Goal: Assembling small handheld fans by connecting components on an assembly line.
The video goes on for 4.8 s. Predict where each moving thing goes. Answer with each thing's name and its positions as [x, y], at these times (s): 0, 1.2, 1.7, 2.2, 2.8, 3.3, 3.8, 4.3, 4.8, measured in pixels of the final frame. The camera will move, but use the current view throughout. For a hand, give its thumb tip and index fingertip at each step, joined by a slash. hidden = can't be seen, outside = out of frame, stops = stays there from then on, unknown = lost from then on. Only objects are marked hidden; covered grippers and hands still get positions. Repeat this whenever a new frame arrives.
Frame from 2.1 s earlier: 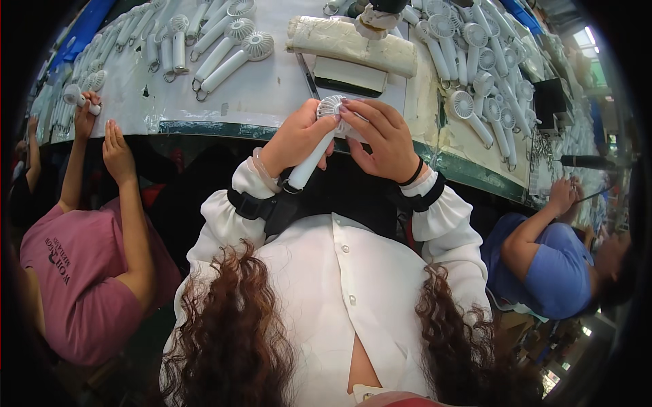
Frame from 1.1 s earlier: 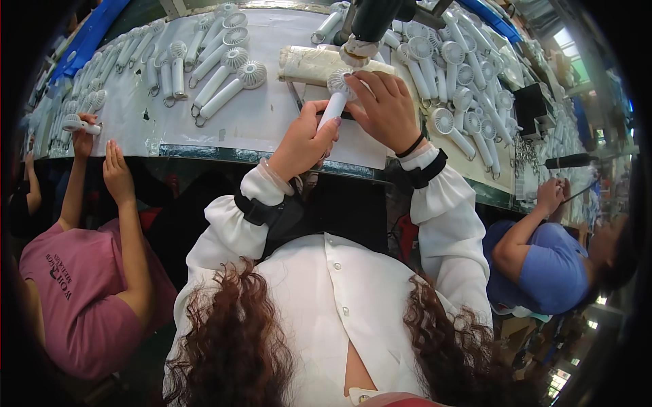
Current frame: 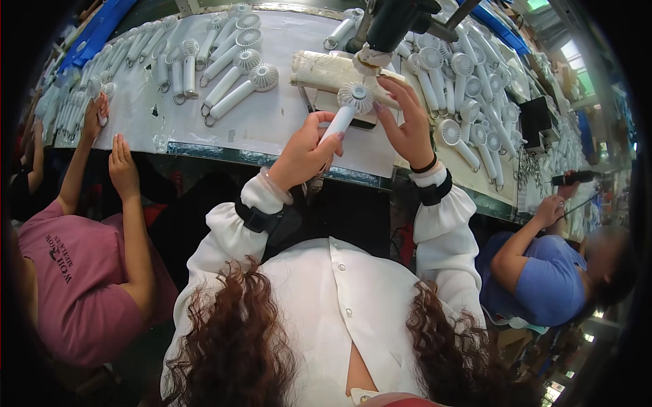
white handheld fan: [343, 117] [329, 161] [320, 166] stops
left hand: [339, 136]/[337, 122] [334, 133]/[341, 136] [328, 144]/[332, 132] [329, 146]/[331, 133] [330, 145]/[330, 135] [329, 144]/[329, 131] stops
right hand: [377, 110]/[378, 85] [356, 139]/[349, 130] [350, 146]/[341, 135] [352, 146]/[342, 137] [351, 155]/[339, 141] [352, 150]/[342, 138] [352, 147]/[342, 136] [349, 151]/[340, 139] [346, 148]/[342, 136]

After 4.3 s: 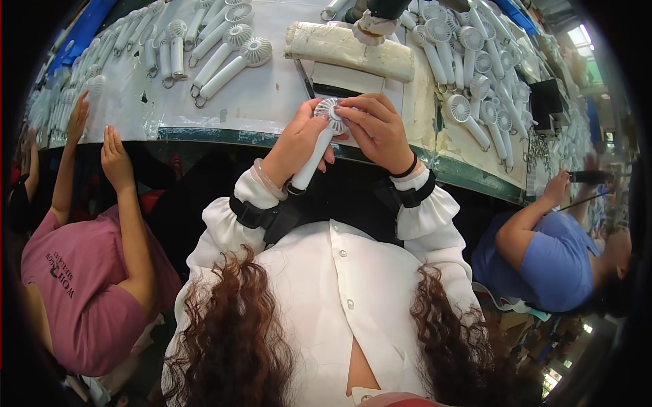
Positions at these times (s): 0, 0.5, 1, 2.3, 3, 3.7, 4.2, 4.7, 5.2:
white handheld fan: [319, 141] [319, 141] [318, 143] [320, 139] [325, 145] [339, 142] [349, 131] [353, 134] [333, 123]
left hand: [322, 115]/[328, 105] [325, 119]/[329, 107] [326, 120]/[329, 107] [326, 114]/[329, 107] [338, 130]/[336, 109] [346, 148]/[339, 106] [342, 156]/[342, 131] [314, 129]/[313, 110] [333, 111]/[337, 98]
right hand: [351, 123]/[341, 110] [348, 120]/[343, 108] [349, 124]/[342, 111] [352, 122]/[343, 108] [349, 124]/[352, 110] [360, 118]/[367, 89] [375, 110]/[374, 91] [381, 113]/[381, 91] [363, 96]/[354, 77]

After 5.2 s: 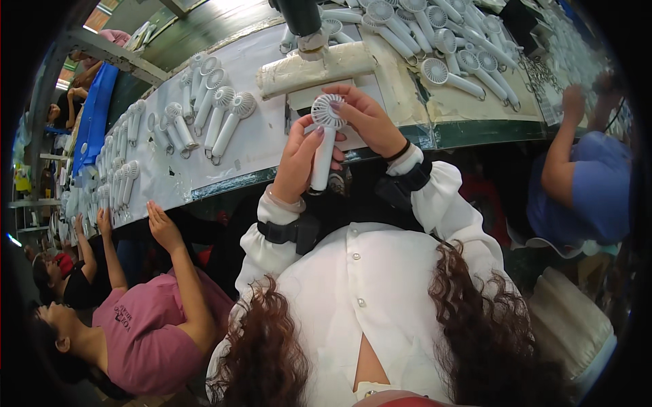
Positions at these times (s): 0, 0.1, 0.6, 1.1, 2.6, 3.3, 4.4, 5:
white handheld fan: [325, 139] [325, 140] [325, 144] [327, 146] [326, 155] stops
left hand: [319, 129]/[321, 116] [322, 129]/[325, 118] [324, 131]/[327, 125] stops
right hand: [338, 105]/[326, 93] [337, 107]/[324, 95] [347, 121]/[336, 104] [347, 122]/[338, 112] [353, 135]/[334, 122] [357, 138]/[336, 126] [355, 128]/[335, 120] [351, 128]/[336, 118]

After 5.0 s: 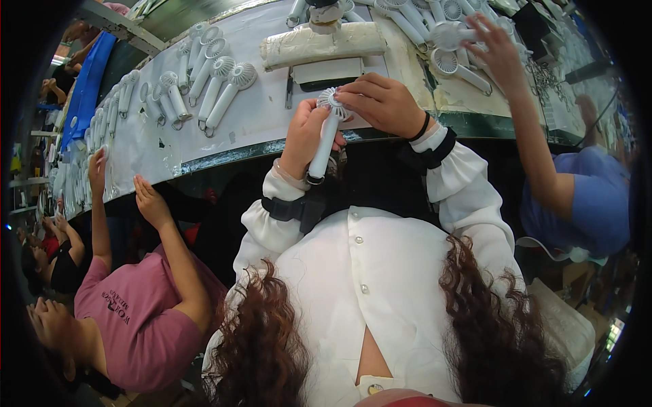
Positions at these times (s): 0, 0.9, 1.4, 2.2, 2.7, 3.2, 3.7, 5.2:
white handheld fan: [326, 130] [326, 131] [326, 131] [326, 132] [326, 127] [330, 110] stops
left hand: [326, 106]/[328, 106] [328, 107]/[329, 107] [328, 107]/[328, 105] [328, 107]/[326, 107] [335, 115]/[329, 100] [336, 120]/[333, 94] [333, 122]/[320, 95] [330, 125]/[322, 98]
right hand: [355, 106]/[341, 95] [356, 110]/[340, 98] [358, 111]/[339, 100] [357, 118]/[338, 102] [354, 114]/[336, 93] [358, 95]/[339, 77] [358, 89]/[340, 67] [346, 84]/[333, 74]

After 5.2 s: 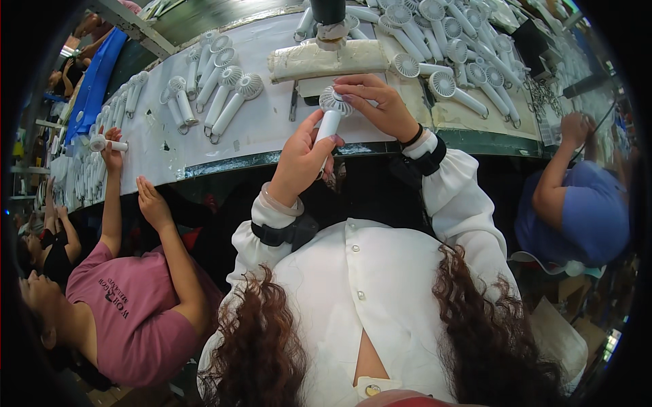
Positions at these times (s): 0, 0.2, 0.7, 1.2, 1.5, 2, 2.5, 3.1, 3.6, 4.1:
white handheld fan: [329, 122] [330, 121] [332, 120] [329, 138] [330, 130] [326, 132] [325, 132] [326, 130] [333, 122] [334, 117]
left hand: [331, 138]/[325, 112] [330, 142]/[321, 111] [330, 146]/[321, 111] [332, 127]/[330, 119] [331, 122]/[326, 119] [328, 124]/[324, 121] [328, 123]/[322, 122] [327, 123]/[320, 120] [336, 141]/[331, 124] [337, 134]/[333, 124]
right hand: [348, 100]/[336, 89] [350, 99]/[338, 88] [346, 95]/[339, 84] [337, 106]/[331, 78] [335, 111]/[329, 80] [334, 111]/[326, 86] [332, 108]/[322, 93] [328, 113]/[325, 87] [342, 94]/[337, 77] [344, 83]/[340, 74]

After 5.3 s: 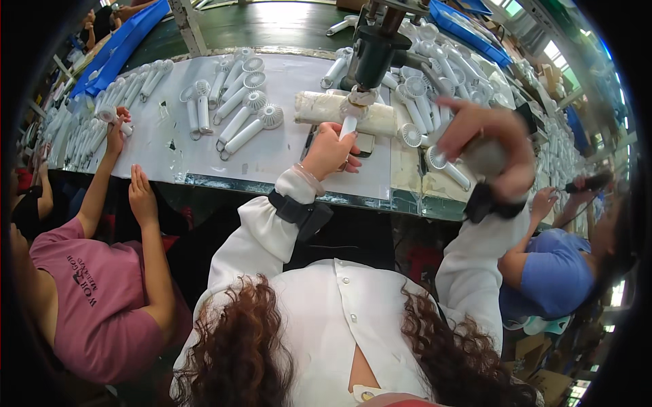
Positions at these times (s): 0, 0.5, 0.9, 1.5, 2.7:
white handheld fan: [349, 122] [347, 129] [336, 148] [339, 158] [269, 147]
metal press lever with ball knob: [451, 100] [415, 111] [436, 46] [435, 32] [435, 32]
left hand: [355, 134]/[342, 133] [353, 144]/[338, 137] [337, 170]/[329, 156] [337, 190]/[328, 166] [276, 151]/[269, 126]
right hand: [482, 177]/[462, 137] [384, 185]/[389, 184] [502, 0]/outside [356, 141]/[356, 119] [388, 163]/[388, 148]

